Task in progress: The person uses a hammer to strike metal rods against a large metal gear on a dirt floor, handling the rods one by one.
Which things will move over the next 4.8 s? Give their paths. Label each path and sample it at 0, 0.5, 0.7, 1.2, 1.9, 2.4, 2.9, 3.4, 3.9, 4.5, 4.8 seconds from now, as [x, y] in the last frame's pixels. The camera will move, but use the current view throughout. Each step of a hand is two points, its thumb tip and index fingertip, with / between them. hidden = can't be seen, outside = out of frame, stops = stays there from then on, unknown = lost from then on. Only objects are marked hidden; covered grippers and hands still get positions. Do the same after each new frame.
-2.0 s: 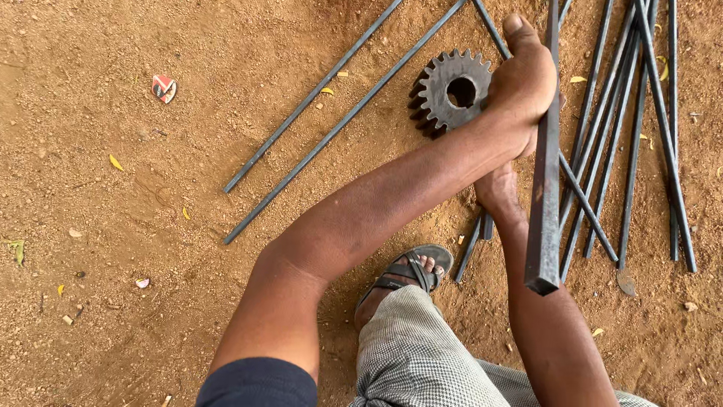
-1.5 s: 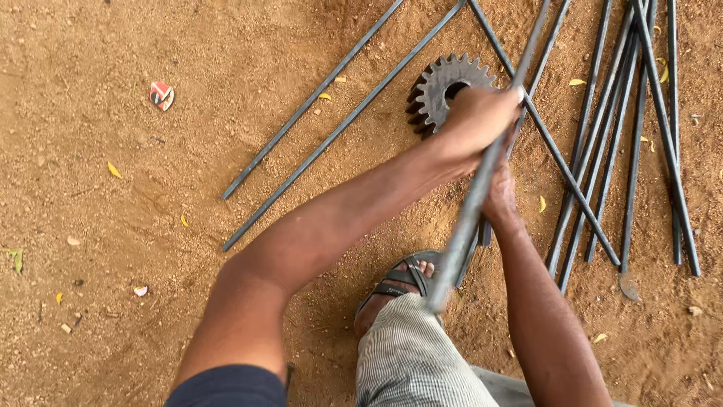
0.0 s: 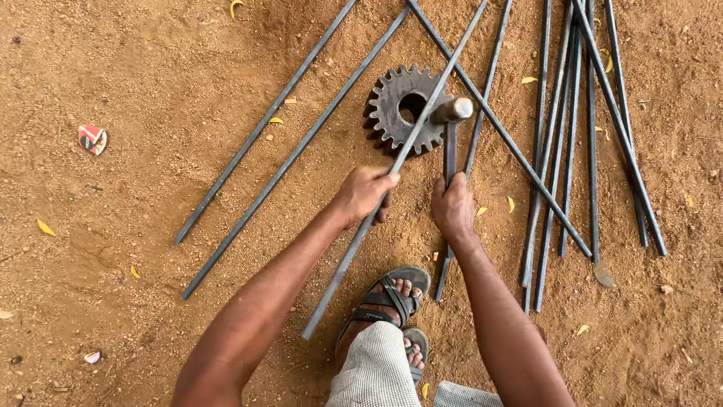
steel hammer: [451, 149] [467, 172] [468, 167] [469, 153] [471, 134] [452, 132] [452, 157] [454, 182] [454, 181] [450, 158] [479, 121]
square metal rod: [403, 156] [483, 98] [487, 106] [486, 115] [398, 150] [401, 140] [433, 131] [496, 102] [491, 104] [374, 165] [379, 154]
left hand: [394, 175]/[400, 184] [460, 48]/[491, 110] [465, 48]/[497, 107] [477, 56]/[500, 108] [392, 166]/[389, 183] [388, 157]/[389, 184] [431, 135]/[429, 159] [485, 39]/[506, 80] [478, 43]/[499, 89] [350, 198]/[359, 210] [327, 225]/[325, 209]
right hand: [441, 174]/[446, 183] [437, 170]/[438, 177] [433, 170]/[437, 178] [440, 167]/[440, 180] [453, 167]/[456, 178] [440, 164]/[444, 169] [442, 184]/[447, 192] [440, 182]/[451, 187] [441, 182]/[452, 187] [440, 183]/[446, 194] [460, 163]/[462, 174]

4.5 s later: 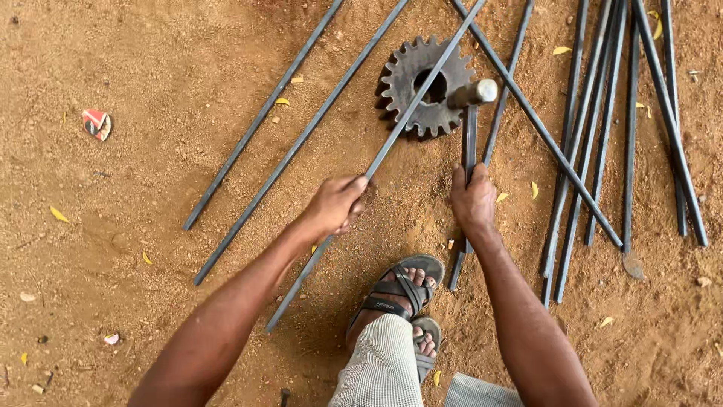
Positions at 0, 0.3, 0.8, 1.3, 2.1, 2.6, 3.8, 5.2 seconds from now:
steel hammer: [470, 138] [504, 97] [494, 112] [469, 137] hidden hidden [480, 160] [478, 181]
square metal rod: [387, 147] [393, 135] [398, 135] [443, 129] [515, 106] [524, 103] [330, 98] [314, 69]
square metal rod: [526, 107] [526, 107] [526, 107] [526, 107] [526, 107] [526, 107] [526, 107] [423, 103]
left hand: [361, 183]/[371, 195] [338, 210]/[336, 192] [340, 210]/[341, 189] [428, 129]/[441, 156] [499, 72]/[533, 109] [510, 79]/[541, 102] [283, 148]/[273, 124] [420, 174]/[419, 172]
right hand: [458, 166]/[465, 177] [481, 145]/[482, 156] [468, 148]/[475, 153] [458, 163]/[462, 170] [437, 169]/[464, 145] [435, 162]/[458, 147] [469, 184]/[468, 193] [400, 226]/[393, 238]

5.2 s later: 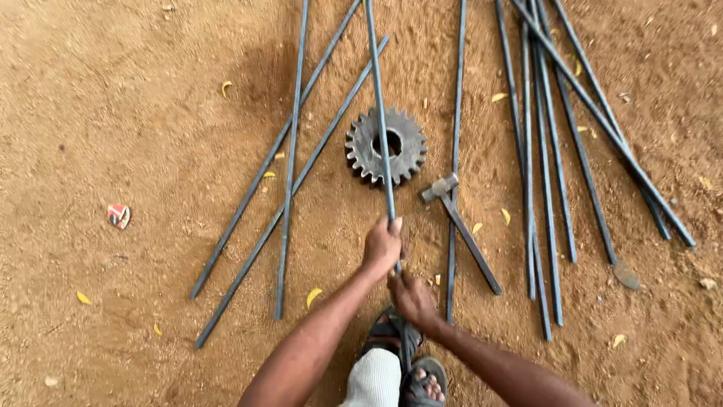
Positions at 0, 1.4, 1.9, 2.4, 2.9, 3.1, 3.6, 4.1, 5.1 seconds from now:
steel hammer: [455, 217] [455, 215] [458, 217] [454, 215] [458, 193] [480, 122] [427, 120] [427, 112] [442, 145]
square metal rod: [293, 147] [293, 147] [273, 171] [266, 175] stops
square metal rod: [385, 158] [368, 182] [368, 182] [373, 188] [347, 210] [335, 240] [339, 250] [340, 250] [380, 182]
left hand: [401, 219]/[401, 217] [328, 226]/[322, 238] [250, 253]/[241, 238] [363, 232]/[370, 245] [281, 340]/[287, 366] [273, 362]/[270, 397] [281, 373]/outside [284, 390]/[282, 393] [378, 182]/[402, 182]
right hand: [395, 271]/[391, 284] [461, 234]/[475, 235] [460, 237]/[474, 235] [449, 229]/[450, 236] [452, 207]/[458, 213] [470, 151]/[480, 155] [425, 143]/[434, 149] [422, 135]/[433, 132] [438, 161]/[449, 165]

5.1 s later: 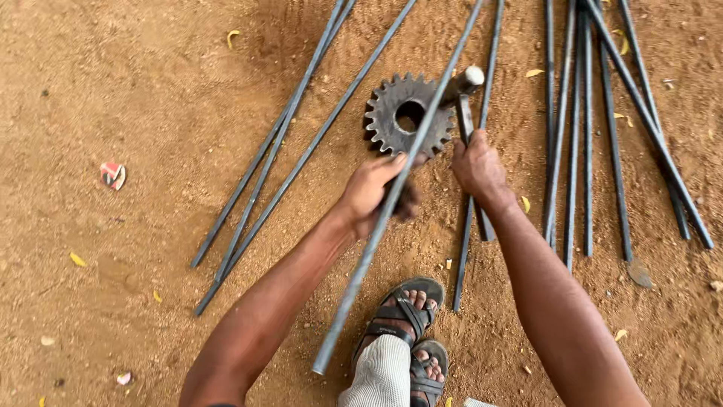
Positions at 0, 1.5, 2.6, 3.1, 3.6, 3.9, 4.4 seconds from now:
steel hammer: [465, 122] hidden hidden [462, 146] [506, 126] [446, 110] [468, 109]
square metal rod: [409, 162] [484, 131] [496, 131] [378, 163] [366, 168] [366, 166] [368, 175]
left hand: [398, 158]/[423, 160] [466, 90]/[499, 110] [479, 90]/[508, 103] [365, 198]/[369, 179] [328, 233]/[324, 213] [328, 233]/[321, 211] [291, 278]/[290, 252]
right hand: [459, 139]/[469, 144] [438, 171]/[451, 148] [439, 166]/[454, 155] [449, 168]/[461, 174] [469, 148]/[476, 143] [443, 136]/[452, 143] [454, 135]/[464, 141]

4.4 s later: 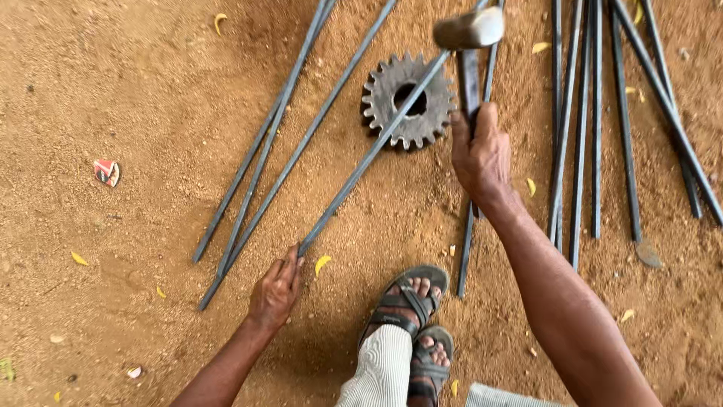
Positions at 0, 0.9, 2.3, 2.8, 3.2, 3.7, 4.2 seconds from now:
steel hammer: [470, 88] [462, 137] [485, 154] [488, 158] [489, 159] [487, 155] [483, 156]
square metal rod: [367, 162] [366, 163] [494, 118] [503, 111] [500, 107] [508, 111] [496, 107]
left hand: [294, 268]/[292, 242] [290, 285]/[291, 263] [465, 78]/[501, 91] [471, 77]/[508, 93] [466, 83]/[505, 93] [476, 78]/[512, 82] [466, 73]/[507, 75]
right hand: [456, 117]/[466, 122] [456, 154]/[465, 161] [451, 141]/[456, 118] [454, 149]/[455, 118] [457, 145]/[460, 124] [454, 150]/[459, 120] [454, 140]/[460, 124]

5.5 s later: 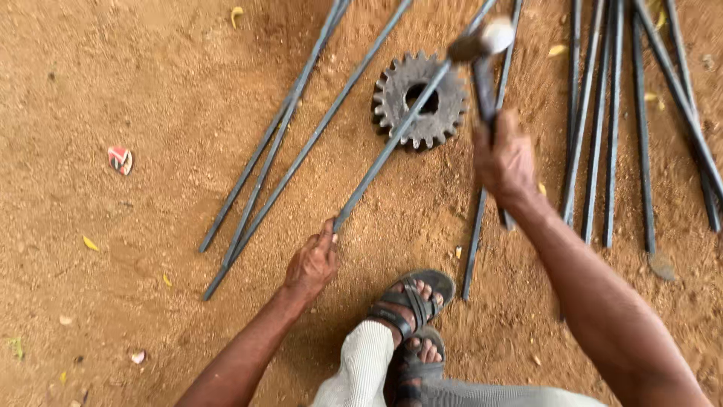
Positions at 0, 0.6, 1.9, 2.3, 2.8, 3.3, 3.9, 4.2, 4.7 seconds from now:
steel hammer: [485, 93] [477, 99] [493, 169] [498, 167] [479, 131] [472, 132] stops
square metal rod: [381, 161] [366, 177] [476, 127] [478, 131] [367, 170] [355, 151] [284, 112] [361, 161] [377, 144]
left hand: [328, 247]/[325, 219] [287, 301]/[284, 271] [460, 84]/[492, 119] [457, 89]/[496, 121] [327, 263]/[325, 248] [378, 125]/[366, 156] [232, 129]/[259, 128] [341, 174]/[364, 176] [323, 231]/[324, 229]
right hand: [479, 122]/[488, 132] [467, 119]/[475, 127] [468, 152]/[479, 148] [466, 154]/[477, 158] [478, 151]/[488, 157] [473, 152]/[481, 158] stops

